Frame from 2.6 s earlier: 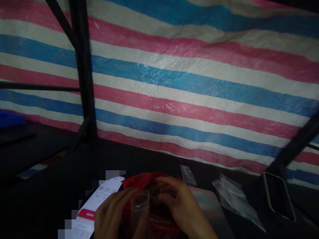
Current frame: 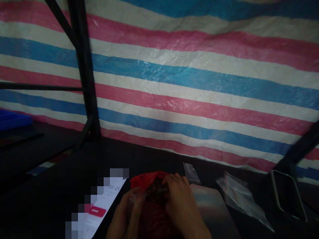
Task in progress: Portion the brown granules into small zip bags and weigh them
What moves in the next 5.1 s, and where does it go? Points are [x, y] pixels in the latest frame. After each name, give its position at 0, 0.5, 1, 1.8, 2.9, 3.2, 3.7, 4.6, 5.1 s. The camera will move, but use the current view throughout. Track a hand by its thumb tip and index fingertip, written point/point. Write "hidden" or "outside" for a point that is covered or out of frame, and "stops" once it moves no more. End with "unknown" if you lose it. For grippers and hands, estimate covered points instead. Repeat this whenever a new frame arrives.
small clear zip bag: hidden hidden [134, 196] [154, 201] [139, 201] [137, 201] [131, 197] [147, 197] [145, 194]
small clear scoop cup: [160, 191] [159, 193] [159, 196] [165, 186] [164, 188] [158, 190] [152, 190] [157, 185] [163, 191]
right hand: [173, 197]/[162, 186] [170, 200]/[157, 190] [166, 205]/[153, 195] [175, 195]/[162, 182] [175, 192]/[160, 182] [168, 195]/[156, 186] [160, 196]/[152, 185] [168, 190]/[154, 184] [171, 199]/[162, 189]

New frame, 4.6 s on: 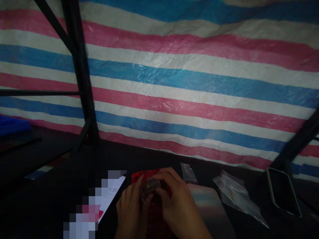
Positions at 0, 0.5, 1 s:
small clear zip bag: [145, 197] [142, 195] [136, 193]
small clear scoop cup: [153, 185] [160, 191] [161, 193]
left hand: [145, 190]/[142, 178] [144, 188]/[141, 178] [142, 190]/[132, 174]
right hand: [164, 190]/[149, 184] [167, 198]/[159, 189] [169, 196]/[158, 191]

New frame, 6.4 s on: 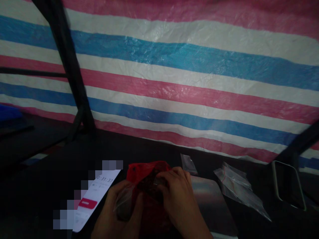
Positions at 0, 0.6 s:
small clear zip bag: [125, 202] [119, 195]
small clear scoop cup: [159, 184] [151, 187]
left hand: [140, 191]/[129, 186] [133, 191]/[126, 174]
right hand: [163, 186]/[153, 180] [158, 191]/[143, 182]

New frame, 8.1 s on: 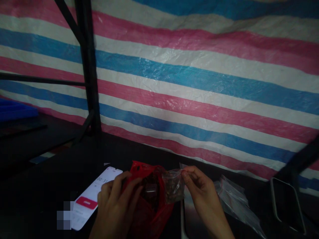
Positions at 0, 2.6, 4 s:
small clear zip bag: [173, 186] [184, 202] [147, 203]
red plastic bag of granules: [149, 199] [146, 197] [136, 197]
left hand: [131, 187]/[138, 179] [160, 210]/[163, 191] unknown
right hand: [181, 170]/[178, 176] [187, 182]/[186, 181] [143, 179]/[142, 171]

